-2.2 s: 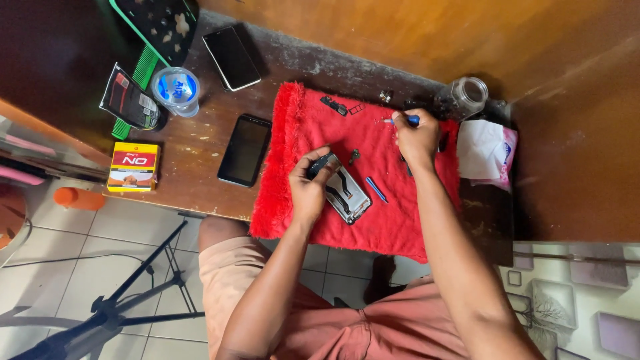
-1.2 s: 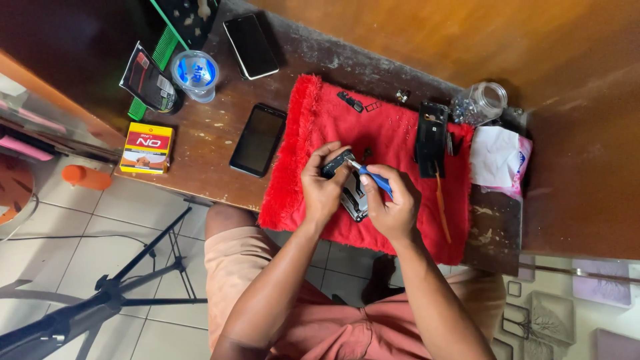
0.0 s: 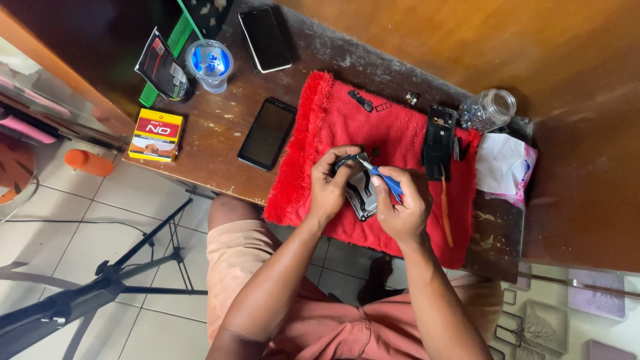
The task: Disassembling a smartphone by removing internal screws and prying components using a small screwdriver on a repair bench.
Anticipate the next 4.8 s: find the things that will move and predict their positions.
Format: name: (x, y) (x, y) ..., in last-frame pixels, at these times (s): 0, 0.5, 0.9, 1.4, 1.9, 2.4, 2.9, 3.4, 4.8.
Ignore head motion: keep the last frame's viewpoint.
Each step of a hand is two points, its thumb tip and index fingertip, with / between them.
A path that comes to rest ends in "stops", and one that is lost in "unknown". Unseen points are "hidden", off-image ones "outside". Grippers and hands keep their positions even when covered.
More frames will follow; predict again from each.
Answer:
small blue-handled screwdriver: (383, 179) (378, 177) (367, 174) (367, 172) (366, 170) (372, 170) (383, 164) (398, 160) (381, 158)
left hand: (355, 161)/(359, 147) (355, 149)/(358, 147) (344, 148)/(352, 146) (343, 147)/(350, 147) (343, 148)/(350, 148) (346, 151)/(352, 149) (353, 154)/(355, 151) (342, 149)/(348, 133) (356, 170)/(342, 130)
right hand: (375, 176)/(380, 173) (373, 175)/(377, 172) (362, 173)/(367, 169) (361, 172)/(368, 168) (360, 170)/(366, 165) (367, 170)/(372, 164) (376, 163)/(389, 151) (394, 160)/(405, 153) (379, 155)/(385, 150)

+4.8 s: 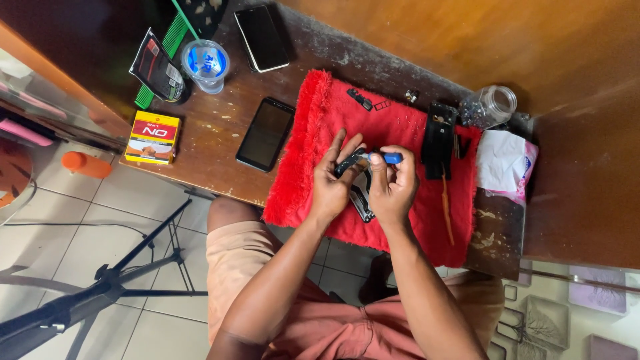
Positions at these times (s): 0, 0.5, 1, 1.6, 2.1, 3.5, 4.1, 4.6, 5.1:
small blue-handled screwdriver: (381, 158) (375, 158) (380, 173) (380, 173) (376, 171) (374, 175) stops
left hand: (356, 169)/(341, 130) (360, 166)/(353, 141) (362, 167)/(356, 154) (361, 166)/(355, 158) (359, 166)/(352, 158) (355, 164)/(347, 162) stops
right hand: (379, 154)/(385, 150) (372, 160)/(379, 151) (369, 171)/(383, 169) (378, 177)/(391, 161) (383, 168)/(382, 158) (366, 181)/(378, 165) (369, 179)/(384, 179) (366, 180)/(370, 175) (369, 177)/(376, 176)

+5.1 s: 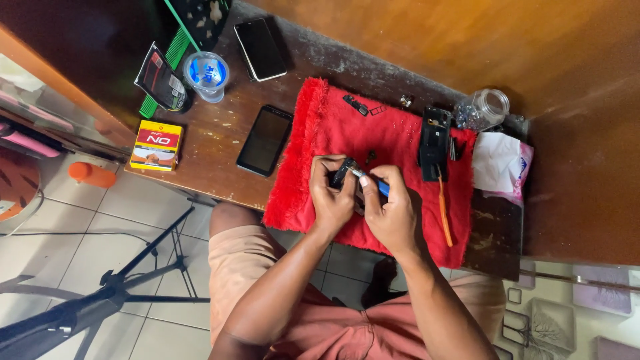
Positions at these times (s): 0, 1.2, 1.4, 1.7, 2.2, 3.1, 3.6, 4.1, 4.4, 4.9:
small blue-handled screwdriver: (370, 180) (375, 185) (371, 181) (427, 151) (424, 126) (420, 132) (393, 156) (390, 158) (394, 156) (390, 160)
left hand: (351, 169)/(343, 166) (355, 172)/(345, 172) (350, 167)/(341, 165) (342, 161)/(334, 153) (346, 157)/(336, 149) (357, 157)/(352, 148) (366, 162)/(358, 151) (363, 160)/(360, 154) (360, 157)/(356, 146) (363, 158)/(362, 152)
right hand: (363, 178)/(370, 177) (370, 182)/(369, 185) (365, 181)/(369, 177) (422, 147)/(429, 145) (428, 121)/(426, 120) (426, 128)/(423, 127) (397, 157)/(396, 149) stops

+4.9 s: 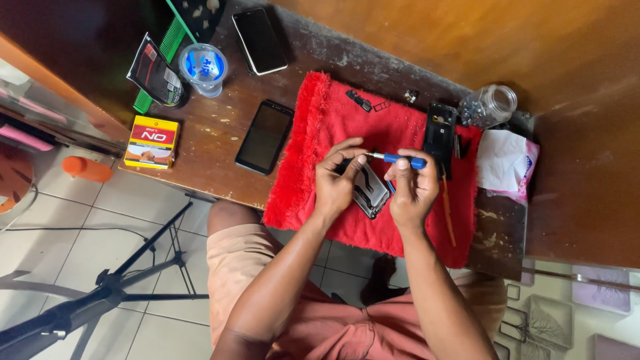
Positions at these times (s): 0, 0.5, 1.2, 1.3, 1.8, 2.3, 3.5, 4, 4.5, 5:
opened smartphone chassis: (364, 188) (364, 187) (362, 187) (363, 187) (364, 187) (360, 185) (351, 177) (350, 176) stops
small blue-handled screwdriver: (396, 159) (394, 157) (406, 141) (403, 150) (397, 156) (390, 161) (364, 162) (360, 163) (354, 161) (353, 160)
left hand: (367, 157)/(366, 151) (363, 154)/(365, 148) (355, 148)/(357, 143) (356, 147)/(356, 143) (356, 147)/(357, 143) (344, 146)/(349, 142) (338, 146)/(344, 137) (338, 142)/(341, 137) stops
right hand: (403, 160)/(401, 152) (401, 158)/(398, 151) (402, 141)/(405, 133) (396, 149)/(398, 147) (393, 160)/(389, 139) (387, 166)/(385, 153) (361, 163)/(360, 151) (358, 166)/(357, 154) (352, 165)/(350, 153) (351, 165)/(351, 152)

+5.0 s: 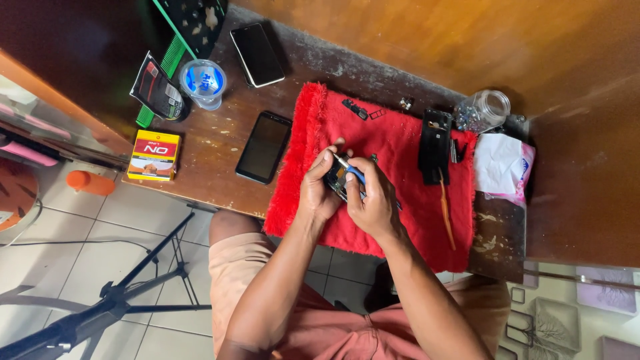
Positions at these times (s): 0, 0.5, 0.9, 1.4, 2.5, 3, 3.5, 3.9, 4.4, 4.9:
opened smartphone chassis: (344, 182) (348, 185) (350, 188) (353, 188) stops
small blue-handled screwdriver: (350, 168) (352, 168) (357, 170) (366, 168) (377, 164) (394, 160) (380, 164) stops
left hand: (332, 150)/(337, 147) (334, 153)/(337, 149) (339, 155)/(341, 150) (338, 155)/(340, 150) (350, 160)/(350, 156) (346, 177)/(332, 135) (349, 181)/(330, 134) stops
right hand: (348, 173)/(347, 160) (356, 171)/(350, 162) (355, 177)/(363, 167) (367, 171)/(369, 163) (372, 167)/(382, 158) (390, 162)/(400, 154) (374, 164)/(383, 158) stops

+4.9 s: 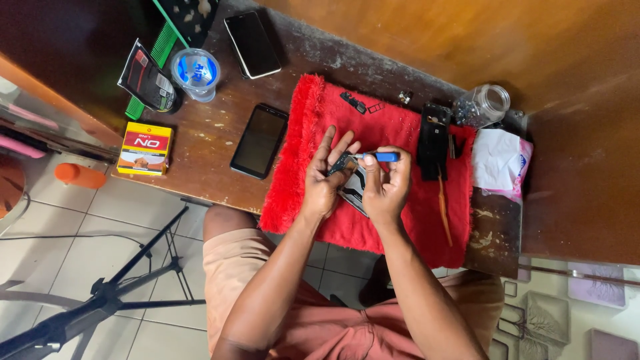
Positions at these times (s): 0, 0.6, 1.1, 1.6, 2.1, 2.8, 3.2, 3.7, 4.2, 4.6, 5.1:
small blue-handled screwdriver: (376, 156) (374, 163) (369, 173) (367, 177) (370, 178) (369, 178) (369, 177) (365, 174) (369, 176) (361, 180) (359, 182)
left hand: (349, 176)/(332, 129) (353, 172)/(338, 131) (355, 169)/(347, 151) stops
right hand: (371, 157)/(382, 150) (363, 160)/(377, 157) (360, 172)/(368, 168) (364, 182)/(374, 174) (367, 186)/(379, 177) (367, 185)/(380, 176) (369, 183)/(380, 180) (366, 179)/(371, 176) (368, 180)/(381, 178) (363, 189)/(367, 181) (359, 194)/(364, 181)

